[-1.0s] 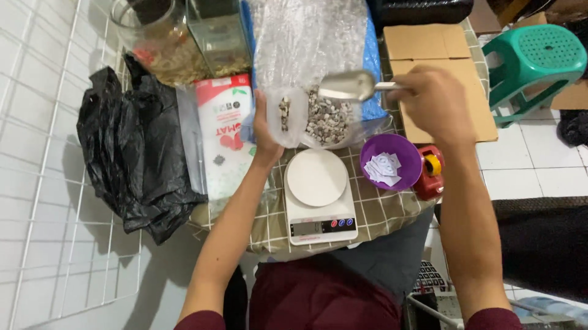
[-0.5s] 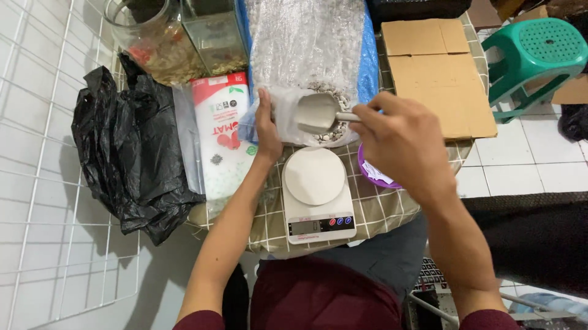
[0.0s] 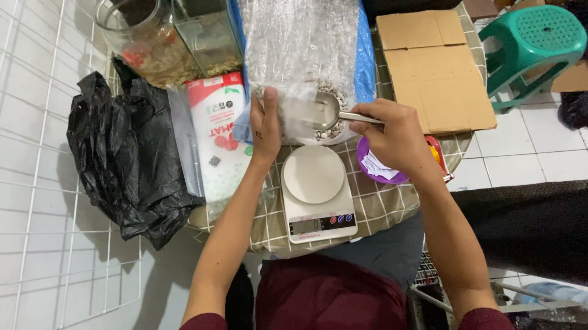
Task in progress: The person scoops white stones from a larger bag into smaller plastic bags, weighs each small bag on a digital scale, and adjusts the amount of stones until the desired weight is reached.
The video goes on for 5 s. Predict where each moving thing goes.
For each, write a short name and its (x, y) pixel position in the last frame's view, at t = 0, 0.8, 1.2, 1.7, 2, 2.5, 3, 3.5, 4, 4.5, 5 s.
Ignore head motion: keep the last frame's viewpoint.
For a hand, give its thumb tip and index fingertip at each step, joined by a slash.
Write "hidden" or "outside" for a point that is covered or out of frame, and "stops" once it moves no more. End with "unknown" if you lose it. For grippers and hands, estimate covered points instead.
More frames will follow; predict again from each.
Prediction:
metal scoop: (326, 111) (350, 96) (354, 91) stops
small clear plastic bag of stones: (294, 111) (278, 102) (263, 105) (291, 114) (296, 123) (305, 164) (311, 168) (311, 168) (311, 168) (310, 169) (315, 173)
left hand: (270, 94)/(263, 79) (245, 81)/(275, 92) (239, 88)/(270, 100) (271, 90)/(306, 107) (275, 88)/(330, 108) (240, 86)/(270, 68) (273, 95)/(273, 100) (271, 93)/(271, 102) (275, 94)/(276, 101) (306, 180)/(304, 166) (307, 189)/(302, 173)
right hand: (351, 125)/(351, 113) (384, 111)/(384, 99) (384, 91)/(377, 82) (319, 134)/(295, 120) (309, 124)/(309, 121) (314, 180)/(315, 172) (370, 204)/(370, 197) (373, 196)/(374, 192) (364, 193)/(365, 186) (330, 172)/(327, 170) (335, 165)/(339, 159)

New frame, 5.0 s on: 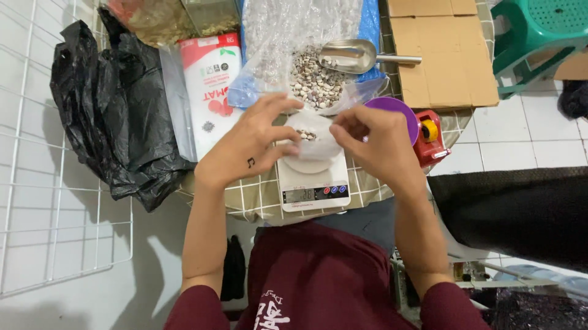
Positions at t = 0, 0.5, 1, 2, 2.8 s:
left hand: (303, 153)/(299, 137) (254, 139)/(252, 135) (257, 140)/(258, 135) (296, 147)/(284, 131) (303, 154)/(297, 138)
right hand: (333, 130)/(337, 124) (379, 152)/(372, 172) (374, 152)/(370, 173) (357, 149)/(359, 132) (327, 144)/(331, 142)

